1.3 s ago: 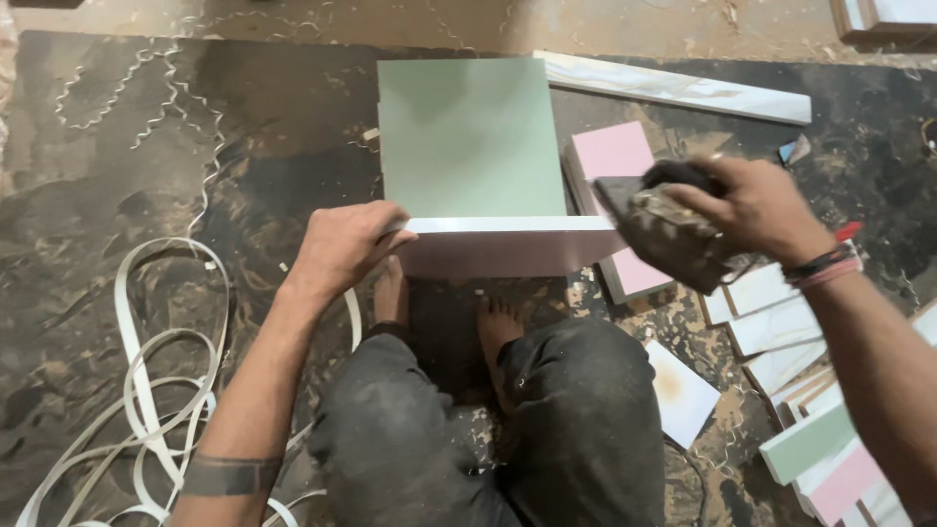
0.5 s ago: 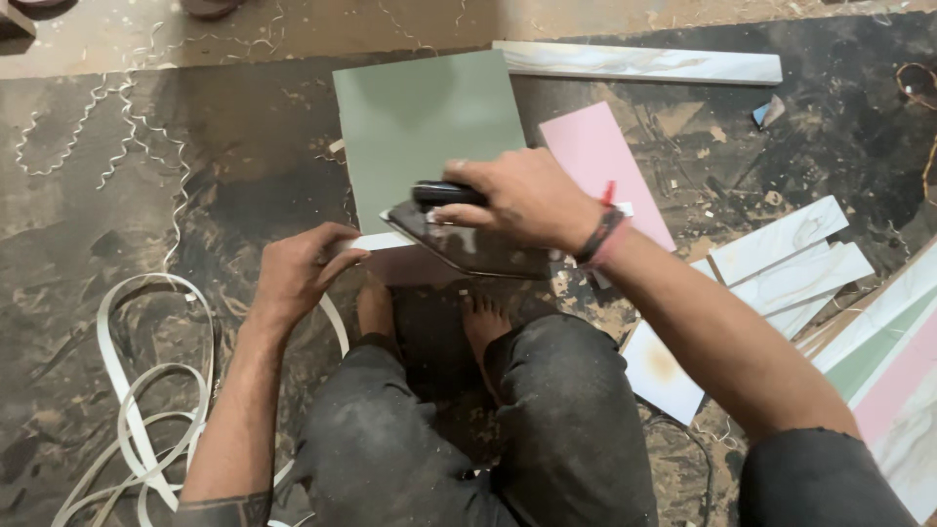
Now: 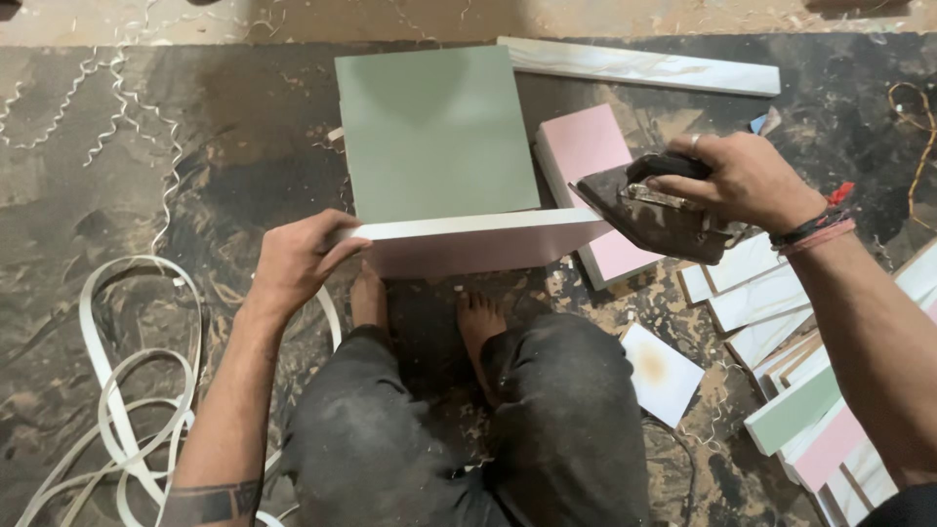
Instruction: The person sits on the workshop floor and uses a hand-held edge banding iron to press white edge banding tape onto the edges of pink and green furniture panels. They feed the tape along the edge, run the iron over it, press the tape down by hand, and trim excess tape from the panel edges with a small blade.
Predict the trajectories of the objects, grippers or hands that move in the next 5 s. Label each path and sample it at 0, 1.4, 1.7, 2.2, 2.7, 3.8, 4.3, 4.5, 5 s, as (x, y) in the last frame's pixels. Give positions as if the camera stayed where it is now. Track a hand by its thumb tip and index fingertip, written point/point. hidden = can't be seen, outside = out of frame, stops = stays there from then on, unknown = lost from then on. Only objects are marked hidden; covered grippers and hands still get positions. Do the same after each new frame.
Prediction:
large square pink panel: (476, 249) (399, 273) (399, 269) (409, 268) (414, 267) (430, 253) (470, 250) stops
metal iron with black handle: (659, 212) (366, 259) (367, 250) (370, 250) (371, 250) (489, 235) (667, 264) (639, 323) (631, 345)
left hand: (368, 240)/(354, 220) (360, 228)/(359, 227) (346, 239)/(347, 209) (358, 229)/(369, 213) (359, 230)/(367, 212) (348, 233)/(352, 213) (335, 242)/(342, 225) stops
right hand: (660, 185)/(663, 159) (359, 219)/(377, 186) (355, 216)/(370, 178) (362, 210)/(380, 178) (364, 210)/(383, 177) (495, 202)/(505, 174) (658, 237)/(652, 213) (626, 317)/(627, 289) (646, 187)/(630, 181)

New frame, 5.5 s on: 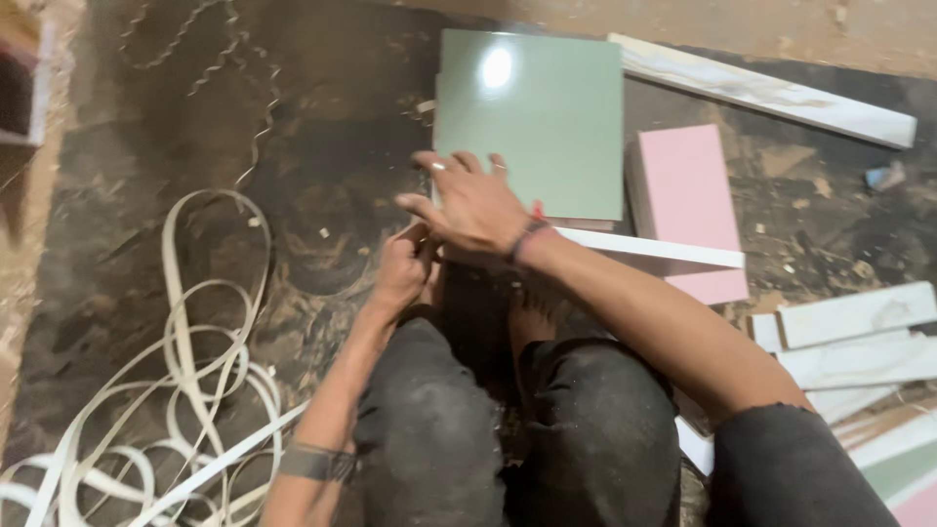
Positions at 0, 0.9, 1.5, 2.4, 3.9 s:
large square pink panel: (586, 256) (570, 259) (588, 263) (612, 264) (583, 237)
long white edge banding tape: (183, 388) (183, 388) (183, 388) (183, 388) (596, 187)
left hand: (444, 226)/(452, 211) (431, 232)/(429, 194) (676, 216)/(630, 166) (472, 166)/(475, 137) (527, 214)/(536, 187)
right hand: (404, 203)/(424, 160) (806, 174)/(733, 195) (727, 235)/(686, 229) (467, 216)/(473, 200) (660, 229)/(667, 200)

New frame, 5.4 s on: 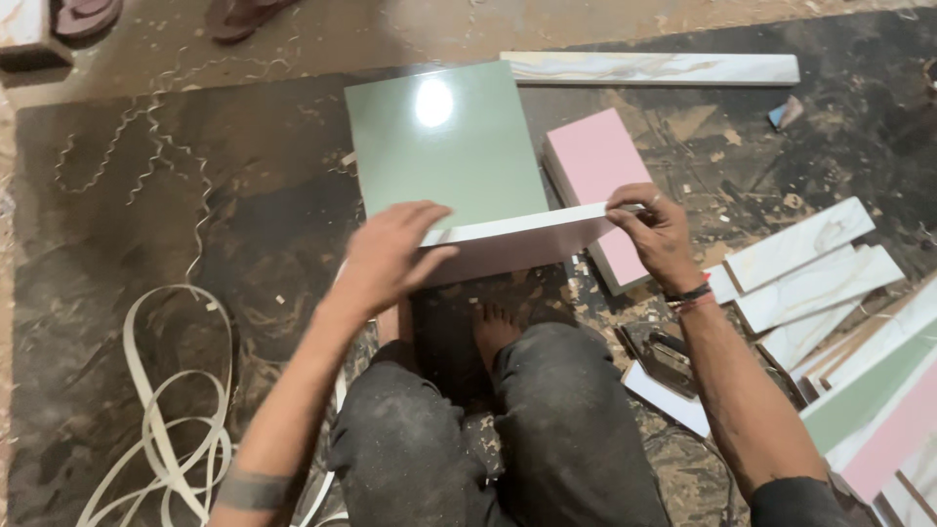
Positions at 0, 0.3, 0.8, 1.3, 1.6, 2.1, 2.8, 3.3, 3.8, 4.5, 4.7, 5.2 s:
large square pink panel: (501, 252) (522, 245) (525, 246) (522, 249) (517, 251) (494, 259) (435, 266) (492, 258) (424, 269) (409, 278) (413, 277) (417, 281)
metal iron with black handle: (656, 356) (656, 356) (660, 354) (720, 261) (668, 212) (549, 219) (473, 224) (660, 210) (441, 232) (353, 252) (351, 252) (339, 269)
long white edge banding tape: (490, 227) (511, 223) (513, 226) (512, 226) (505, 226) (370, 248) (407, 242) (443, 239) (390, 244) (321, 261) (320, 265) (295, 282)
left hand: (451, 250)/(446, 212) (491, 237)/(492, 230) (492, 237)/(491, 229) (497, 238)/(490, 229) (498, 233)/(489, 224) (485, 236)/(480, 228) (383, 253)/(380, 245) (380, 253)/(377, 243) (385, 248)/(379, 237) (376, 236)/(375, 240) (384, 239)/(381, 243) (385, 235)/(379, 233)
right hand: (609, 212)/(612, 203) (613, 220)/(612, 205) (643, 342)/(658, 333) (754, 210)/(750, 228) (680, 136)/(691, 164) (551, 146)/(565, 149) (474, 174)/(485, 174) (681, 150)/(678, 139) (449, 172)/(463, 162) (390, 174)/(409, 167) stops

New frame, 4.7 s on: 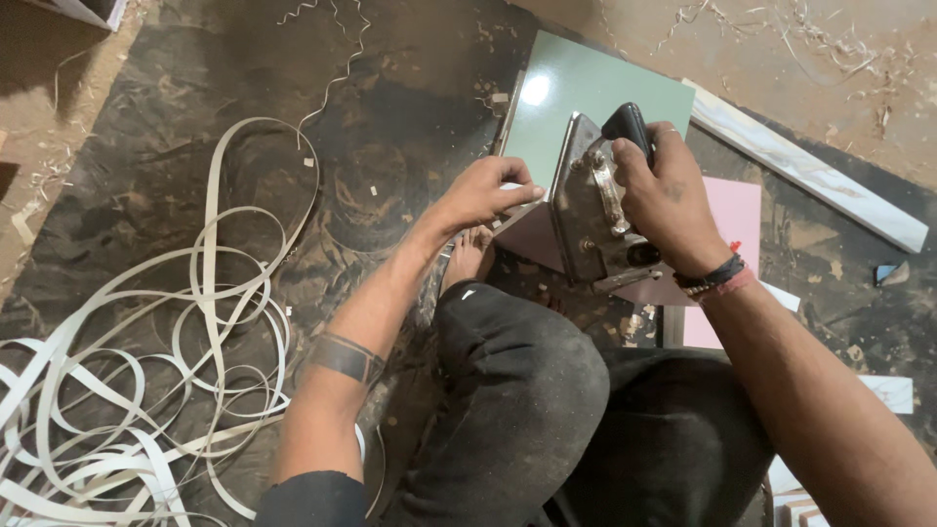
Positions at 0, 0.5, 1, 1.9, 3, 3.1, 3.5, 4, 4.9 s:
large square pink panel: (542, 242) (543, 247) (540, 247) (541, 248) (562, 251) (555, 251) (553, 243) (616, 268) (584, 254)
metal iron with black handle: (603, 198) (586, 208) (574, 211) (578, 210) (631, 215) (619, 207) (646, 232) (832, 326) (686, 264)
long white edge banding tape: (520, 189) (500, 196) (487, 185) (321, 289) stops
left hand: (541, 193)/(527, 195) (544, 190)/(531, 185) (539, 178)/(526, 177) (500, 238)/(500, 191) (553, 229)/(556, 203) (546, 222)/(551, 199) (545, 227)/(552, 211) (548, 234)/(548, 217) (556, 235)/(555, 215)
right hand: (620, 146)/(628, 146) (621, 147)/(631, 146) (624, 146)/(632, 146) (621, 150)/(629, 150) (640, 167)/(644, 168) (620, 160)/(629, 161) (632, 195)/(637, 173) (819, 308)/(819, 294) (674, 253)/(669, 226)

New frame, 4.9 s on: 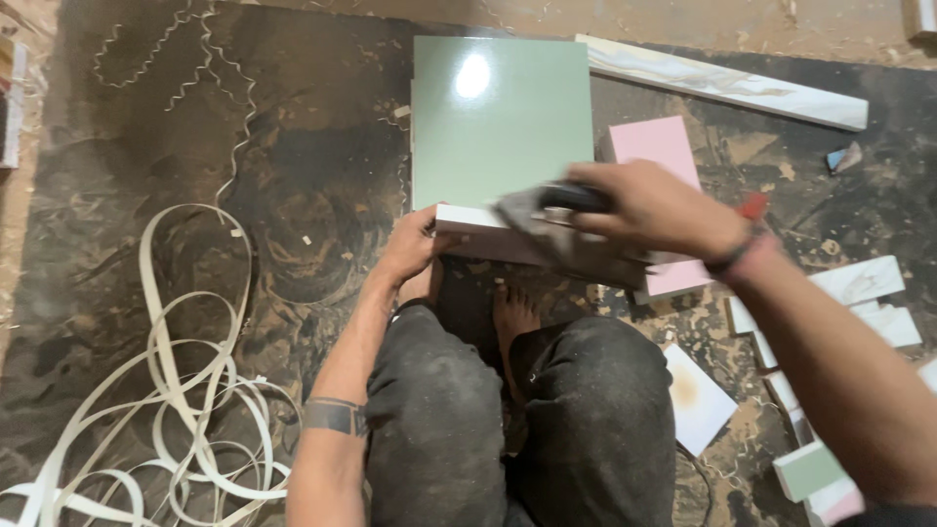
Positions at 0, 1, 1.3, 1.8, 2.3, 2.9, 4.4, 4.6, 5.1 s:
large square pink panel: (505, 243) (547, 255) (501, 243) (557, 253) (566, 249) (536, 235) (569, 241) (521, 233) (540, 231)
metal iron with black handle: (571, 234) (424, 222) (589, 235) (743, 333) (687, 391) stops
left hand: (471, 234)/(467, 214) (456, 223)/(457, 205) (469, 234)/(465, 216) (451, 238)/(446, 199) (450, 230)/(446, 216) (457, 225)/(459, 198) (573, 198)/(549, 148) (680, 215)/(664, 172) (476, 157)/(474, 162)
right hand: (578, 220)/(569, 194) (412, 201)/(396, 168) (611, 226)/(596, 194) (731, 308)/(727, 299) (663, 371)/(666, 361) (572, 187)/(571, 183) (677, 177)/(662, 204) (684, 172)/(669, 201) (601, 173)/(594, 166)

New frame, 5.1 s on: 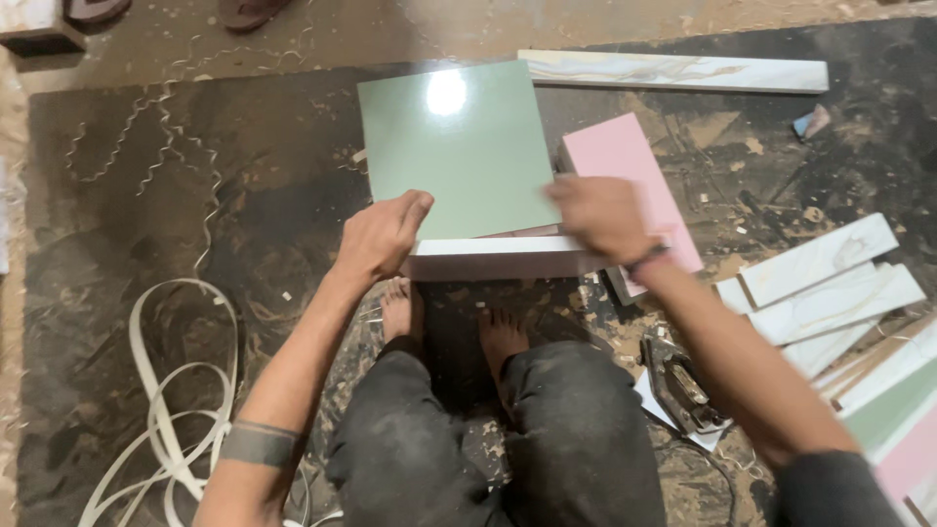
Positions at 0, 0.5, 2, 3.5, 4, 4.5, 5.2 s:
large square pink panel: (498, 262) (509, 263) (521, 373) hidden hidden hidden (436, 378)
black power cord with connector: hidden hidden hidden (774, 513) (755, 432) (750, 429) (741, 424)
left hand: (420, 203)/(424, 204) (412, 203)/(421, 221) (286, 392)/(304, 362) unknown
right hand: (545, 196)/(540, 189) (602, 209)/(607, 201) (735, 461)/(753, 385) (738, 504)/(766, 499) (732, 442)/(756, 418) (683, 400)/(700, 385) (611, 345)/(612, 321)

